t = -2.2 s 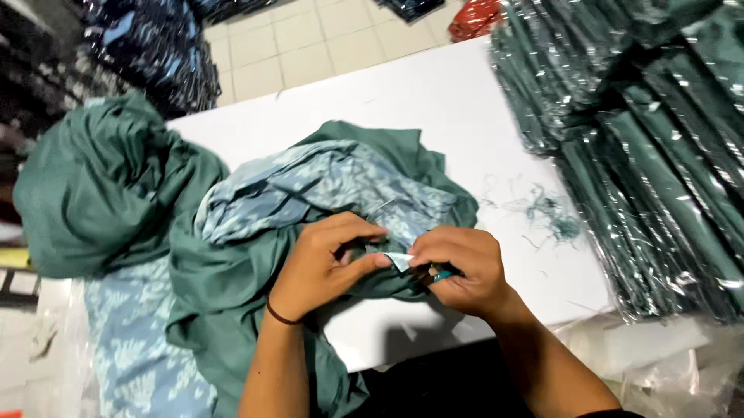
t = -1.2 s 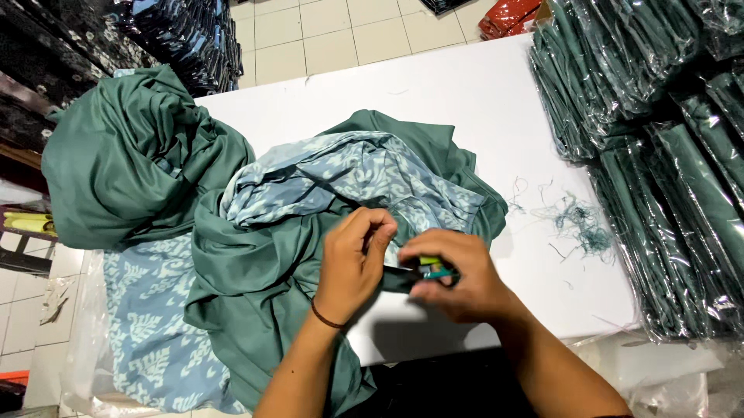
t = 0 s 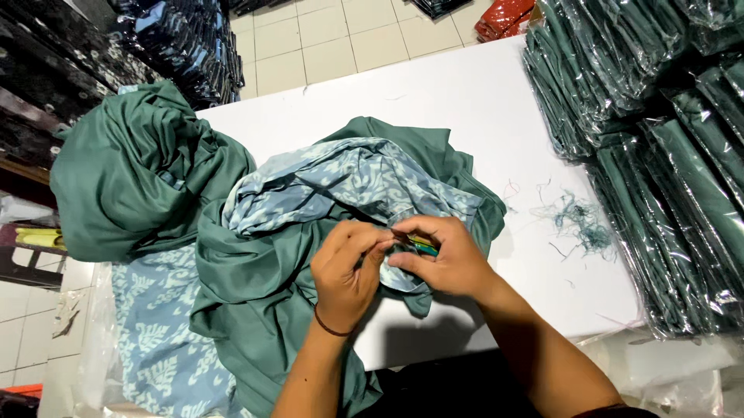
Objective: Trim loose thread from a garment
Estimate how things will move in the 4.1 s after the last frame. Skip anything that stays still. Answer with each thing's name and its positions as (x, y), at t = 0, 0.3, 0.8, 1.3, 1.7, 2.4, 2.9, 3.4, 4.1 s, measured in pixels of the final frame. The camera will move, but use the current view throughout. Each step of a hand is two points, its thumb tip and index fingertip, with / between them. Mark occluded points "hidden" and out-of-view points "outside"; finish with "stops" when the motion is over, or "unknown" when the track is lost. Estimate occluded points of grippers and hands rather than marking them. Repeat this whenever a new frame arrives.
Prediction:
teal and yellow thread snips: (416, 243) (419, 240) (426, 237) (435, 233) (429, 234) (427, 235) (427, 237) (428, 242) (596, 241)
left hand: (387, 234)/(393, 237) (364, 220)/(373, 221) (392, 229)/(392, 221) (395, 217)/(401, 222) (387, 215)/(390, 220) (384, 214)/(389, 220) (386, 217)/(391, 224) (384, 223)/(390, 232) (548, 184)/(534, 185)
right hand: (387, 258)/(387, 229) (385, 247)/(392, 230) (399, 236)/(404, 230) (410, 233)/(417, 219) (407, 231)/(406, 218) (407, 229)/(405, 223) (408, 235)/(406, 228) (405, 245)/(406, 233) (578, 214)/(588, 217)

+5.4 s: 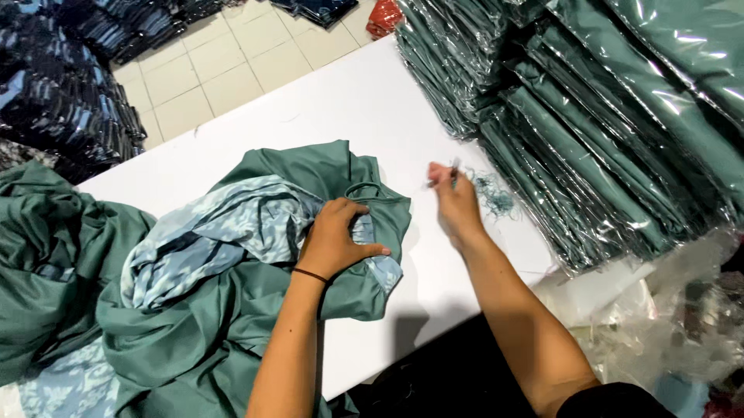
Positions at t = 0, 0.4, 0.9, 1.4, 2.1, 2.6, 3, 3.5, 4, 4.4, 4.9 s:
teal and yellow thread snips: (453, 175) (430, 190) (451, 183) (416, 220) (404, 232) (397, 234) (415, 191) (409, 230) (424, 216) (415, 220) (529, 158)
left hand: (385, 253)/(365, 215) (375, 230)/(371, 229) (415, 183)/(415, 179) (408, 193)/(407, 192) (379, 287)/(362, 304) (388, 268)/(388, 269) (364, 236)/(368, 240) (366, 218)/(372, 222) (366, 220)/(371, 224) (374, 223)/(380, 226) (402, 228)/(394, 224)
right hand: (444, 174)/(427, 183) (414, 181)/(398, 185) (417, 191)/(405, 163) (378, 230)/(385, 223) (367, 240)/(373, 244) (361, 242)/(366, 240) (406, 200)/(400, 183) (388, 236)/(384, 234) (404, 219)/(399, 212) (378, 234)/(381, 219) (518, 143)/(507, 140)

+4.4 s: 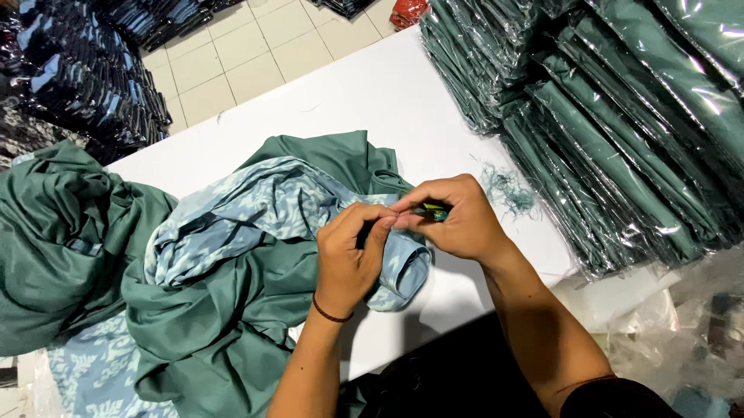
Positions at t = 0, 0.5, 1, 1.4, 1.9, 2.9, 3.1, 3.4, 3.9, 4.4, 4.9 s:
green garment with blue patterned panel: (270, 248) (271, 242) (268, 244) (263, 247) (266, 247) (266, 246) (265, 245) (265, 246) (265, 245) (259, 251) (252, 256)
teal and yellow thread snips: (430, 211) (553, 153) (590, 129) (559, 123) (496, 169) (421, 219) (421, 219) (423, 219) (407, 234) (369, 221) (343, 217)
left hand: (389, 212)/(395, 215) (417, 219)/(409, 214) (437, 258)/(410, 210) (422, 235)/(409, 214) (412, 243)/(396, 221) (374, 249)/(374, 255) (387, 271)/(391, 242) (386, 260)/(391, 258) (350, 229)/(355, 232) (327, 251)/(330, 246) (295, 239)/(305, 243)
right hand: (393, 224)/(396, 209) (542, 137)/(531, 133) (606, 110)/(588, 95) (563, 122)/(551, 94) (497, 164)/(486, 104) (402, 225)/(398, 228) (403, 230)/(395, 232) (407, 230)/(395, 226) (380, 246)/(375, 222) (350, 225)/(335, 213) (321, 236)/(315, 199)

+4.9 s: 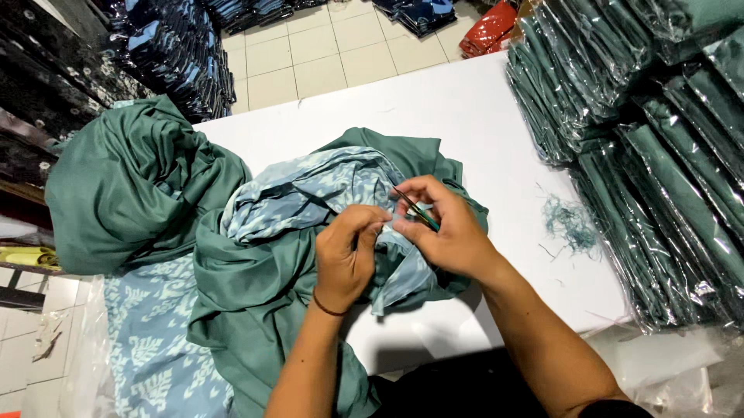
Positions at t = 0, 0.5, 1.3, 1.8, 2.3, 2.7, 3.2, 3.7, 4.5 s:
teal and yellow thread snips: (418, 211) (424, 237) (437, 231) (473, 227) (457, 231) (448, 219) (433, 226) (447, 224) (453, 225)
left hand: (377, 220)/(384, 226) (380, 210)/(384, 214) (367, 209)/(371, 214) (385, 243)/(395, 235) (393, 224)/(404, 224) (396, 198)/(404, 201) (398, 200)/(404, 201) (399, 199)/(405, 201) (403, 204)/(408, 204)
right hand: (394, 224)/(395, 189) (400, 240)/(397, 239) (412, 241)/(413, 231) (436, 221)/(444, 225) (427, 226)/(430, 226) (429, 220)/(424, 205) (419, 224)/(418, 216) (428, 220)/(428, 213) (432, 222)/(434, 213)

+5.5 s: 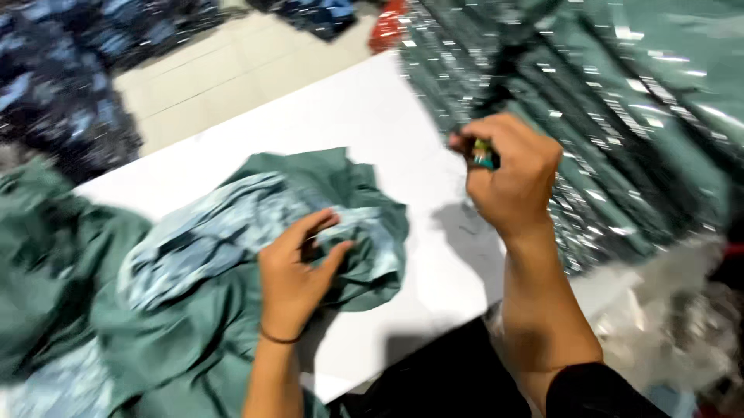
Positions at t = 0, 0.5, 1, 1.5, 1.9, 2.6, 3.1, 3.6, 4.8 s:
green garment with blue patterned panel: (244, 265) (248, 266) (234, 278) (236, 269) (261, 259) (242, 265) (226, 275) (236, 265) (240, 268)
teal and yellow thread snips: (480, 152) (469, 179) (308, 245) (336, 222) (422, 221) (369, 225) (292, 249) (321, 237) (344, 229)
left hand: (347, 242)/(330, 214) (342, 241)/(315, 199) (265, 272)/(262, 262) (280, 248)/(284, 252) (425, 160)/(416, 160) (316, 230)/(325, 242) (262, 248)/(277, 261) (280, 236)/(294, 249) (291, 257)/(298, 253)
right hand: (449, 138)/(456, 144) (490, 189)/(455, 157) (291, 251)/(256, 235) (317, 230)/(296, 211) (393, 224)/(397, 211) (341, 229)/(343, 210) (278, 254)/(274, 245) (301, 239)/(299, 236) (320, 238)/(317, 228)

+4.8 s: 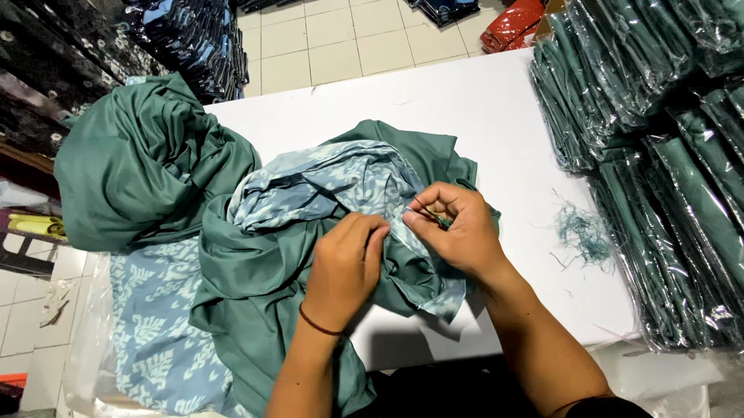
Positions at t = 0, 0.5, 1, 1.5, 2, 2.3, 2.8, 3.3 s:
green garment with blue patterned panel: (332, 221) (331, 223) (326, 226) (330, 222) (329, 225) (328, 226) (321, 231) (317, 236)
teal and yellow thread snips: (436, 216) (426, 219) (425, 218) (454, 222) (412, 240) (433, 232) (370, 213) (345, 210)
left hand: (384, 226)/(390, 225) (379, 229)/(385, 228) (363, 217)/(368, 217) (412, 270)/(387, 244) (379, 239)/(378, 224) (401, 254)/(386, 235) (327, 222)/(333, 219) (298, 233)/(304, 236)
right hand: (410, 217)/(410, 207) (405, 220)/(404, 210) (400, 216)/(404, 196) (436, 219)/(429, 205) (394, 241)/(394, 225) (414, 232)/(416, 214) (351, 215)/(345, 195) (332, 218)/(323, 192)

